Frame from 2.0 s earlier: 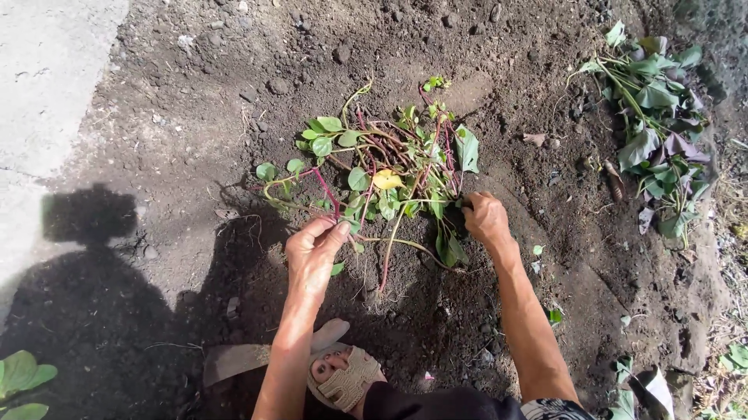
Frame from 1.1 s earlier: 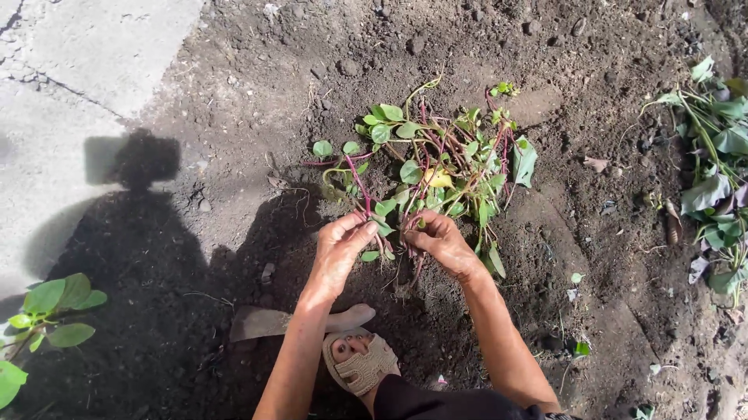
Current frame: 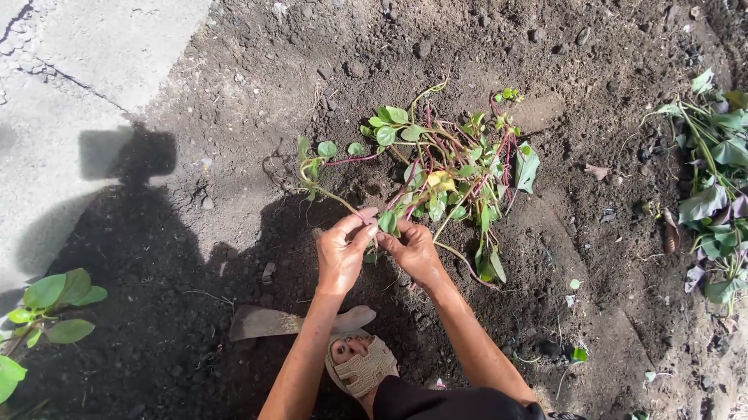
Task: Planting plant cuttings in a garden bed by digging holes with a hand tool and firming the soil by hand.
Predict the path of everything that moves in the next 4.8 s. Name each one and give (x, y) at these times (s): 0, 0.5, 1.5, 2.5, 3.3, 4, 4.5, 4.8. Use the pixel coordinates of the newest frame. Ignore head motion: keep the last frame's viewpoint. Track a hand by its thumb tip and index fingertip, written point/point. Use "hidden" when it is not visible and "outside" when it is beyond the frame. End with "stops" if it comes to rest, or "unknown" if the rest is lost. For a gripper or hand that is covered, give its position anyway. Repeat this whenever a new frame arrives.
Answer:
small bunch of red-stemmed cuttings: (372, 208) (398, 200) (401, 191) (314, 201) (129, 190) (134, 170) (156, 168) (158, 173)
left hand: (375, 227)/(374, 210) (409, 215)/(411, 201) (384, 219)/(382, 210) (340, 232)/(331, 220) (157, 207)/(147, 211) (155, 192)/(148, 191) (174, 188)/(165, 188) (167, 192)/(166, 193)
right hand: (376, 238)/(374, 228) (421, 216)/(420, 216) (388, 227)/(385, 226) (349, 242)/(345, 247) (183, 207)/(182, 211) (180, 189)/(179, 196) (172, 219)/(159, 201) (196, 255)/(184, 236)

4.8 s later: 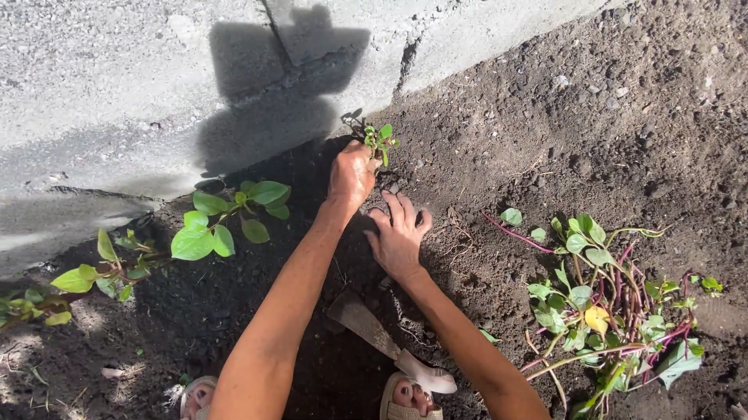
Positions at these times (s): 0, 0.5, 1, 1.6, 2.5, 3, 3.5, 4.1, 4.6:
small bunch of red-stemmed cuttings: (378, 141) (378, 137) (377, 138) (381, 140) (390, 136) (393, 135) (376, 147) stops
left hand: (371, 160)/(370, 160) (373, 162)/(369, 162) (369, 162)/(368, 152) (363, 162)/(365, 144) (365, 205)/(331, 174) (363, 180)/(341, 137) (366, 177)/(359, 151) (358, 181)/(358, 157) (368, 164)/(361, 155)
right hand: (364, 227)/(373, 208) (398, 124)/(414, 106) (383, 185)/(391, 138) (379, 165)/(381, 149) (371, 157)/(380, 149) (370, 153)/(382, 143) (382, 181)/(382, 144) (383, 178)/(381, 153) (392, 160)/(391, 150)

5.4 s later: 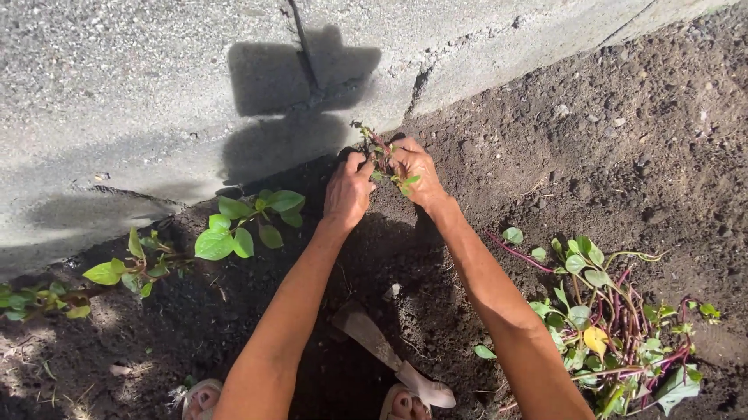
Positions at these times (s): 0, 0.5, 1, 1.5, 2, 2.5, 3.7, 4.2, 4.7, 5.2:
broad-bladed knife with wooden handle: (392, 358) (392, 358) (392, 358) (392, 358) (392, 358) (392, 358) (392, 358) (393, 360) (390, 356) (411, 342)
left hand: (374, 184)/(373, 159) (379, 182)/(371, 168) (371, 183)/(367, 172) (352, 257)/(347, 226) (324, 262)/(315, 233) (349, 245)/(336, 212) (375, 228)/(363, 188) (377, 208)/(350, 168) (356, 209)/(316, 179) (303, 225)/(259, 219)
right hand: (388, 162)/(383, 157) (379, 186)/(380, 167) (374, 178)/(383, 165) (378, 226)/(390, 202) (335, 206)/(332, 172) (354, 222)/(348, 202) (394, 260)/(395, 230) (394, 379)/(400, 348) (403, 387)/(400, 352) (418, 354)/(408, 352)

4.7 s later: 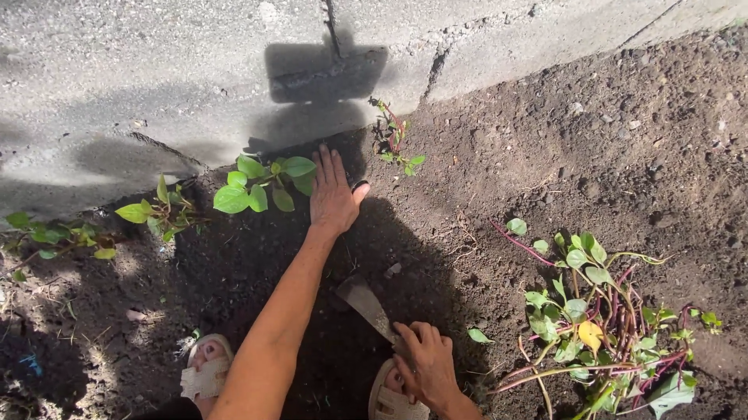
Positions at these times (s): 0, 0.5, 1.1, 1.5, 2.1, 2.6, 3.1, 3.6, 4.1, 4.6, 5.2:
broad-bladed knife with wooden handle: (387, 330) (408, 317) (348, 227) (357, 204) (351, 247) (329, 270) (326, 268) (272, 321) stops
left hand: (368, 183)/(334, 151) (317, 191)/(277, 183) (308, 197)/(273, 185) (307, 197)/(269, 183) (288, 213)/(249, 195) (281, 202)/(258, 175) (202, 299)/(195, 260) (208, 244)/(168, 208) (207, 235)/(195, 203) (202, 247)/(186, 220) (166, 277)/(143, 247)
right hand: (396, 356)/(397, 322) (414, 323)/(404, 323) (343, 258)/(340, 223) (348, 239)/(344, 204) (331, 282)/(338, 248) (315, 306)/(312, 275) (335, 309)/(307, 285) (204, 265)/(196, 228) (189, 226)/(177, 197) (194, 225)/(182, 205) (187, 280)/(161, 259)

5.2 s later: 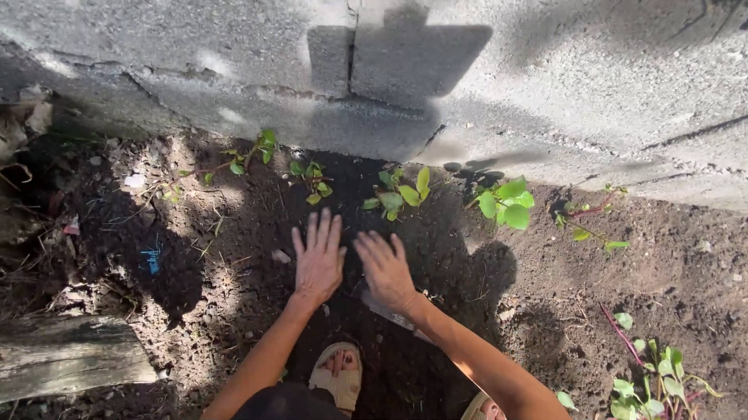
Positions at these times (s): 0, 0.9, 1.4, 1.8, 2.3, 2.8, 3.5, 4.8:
broad-bladed knife with wooden handle: (407, 323) (435, 327) (455, 318) (677, 277) (744, 286) outside (730, 277) (671, 263)
left hand: (345, 250)/(342, 216) (419, 303)/(438, 282) (445, 303)/(458, 286) (609, 269)/(633, 232) (639, 256)/(653, 223) (650, 262)/(649, 229) (624, 267)/(631, 240) (626, 246)/(638, 225)
right hand: (365, 261)/(357, 234) (485, 349)/(479, 327) (491, 335)/(474, 310) (710, 325)/(688, 302) outside outside (747, 303)/(746, 276) (693, 293)/(694, 292)

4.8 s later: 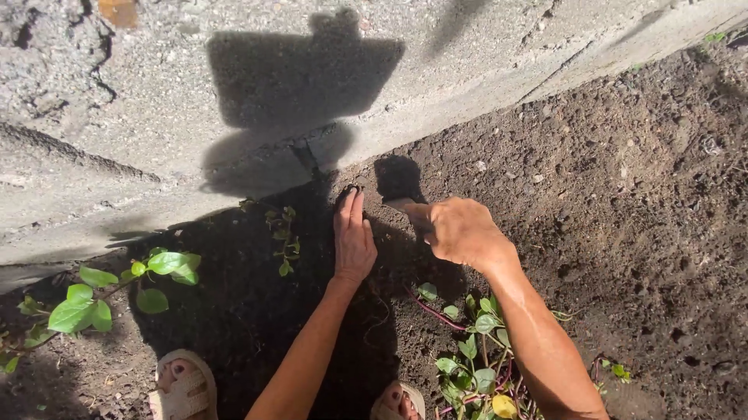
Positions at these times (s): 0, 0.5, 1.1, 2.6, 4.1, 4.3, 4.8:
broad-bladed knife with wooden handle: (414, 210) (441, 213) (416, 213) (409, 206) (520, 206) stops
single leafy vine cutting: hidden hidden hidden hidden hidden (481, 382) (503, 382)
left hand: (362, 216)/(360, 188) (378, 194)/(364, 169) (357, 194)/(358, 176) (365, 206)/(365, 180) (454, 312)/(453, 300) (452, 325)/(459, 318) (497, 369)/(502, 356)
right hand: (435, 238)/(441, 235) (462, 243)/(458, 233) (436, 246)/(427, 227) (433, 234)/(413, 212) (472, 345)/(471, 332) (499, 389)/(496, 376) (535, 342)/(541, 339)

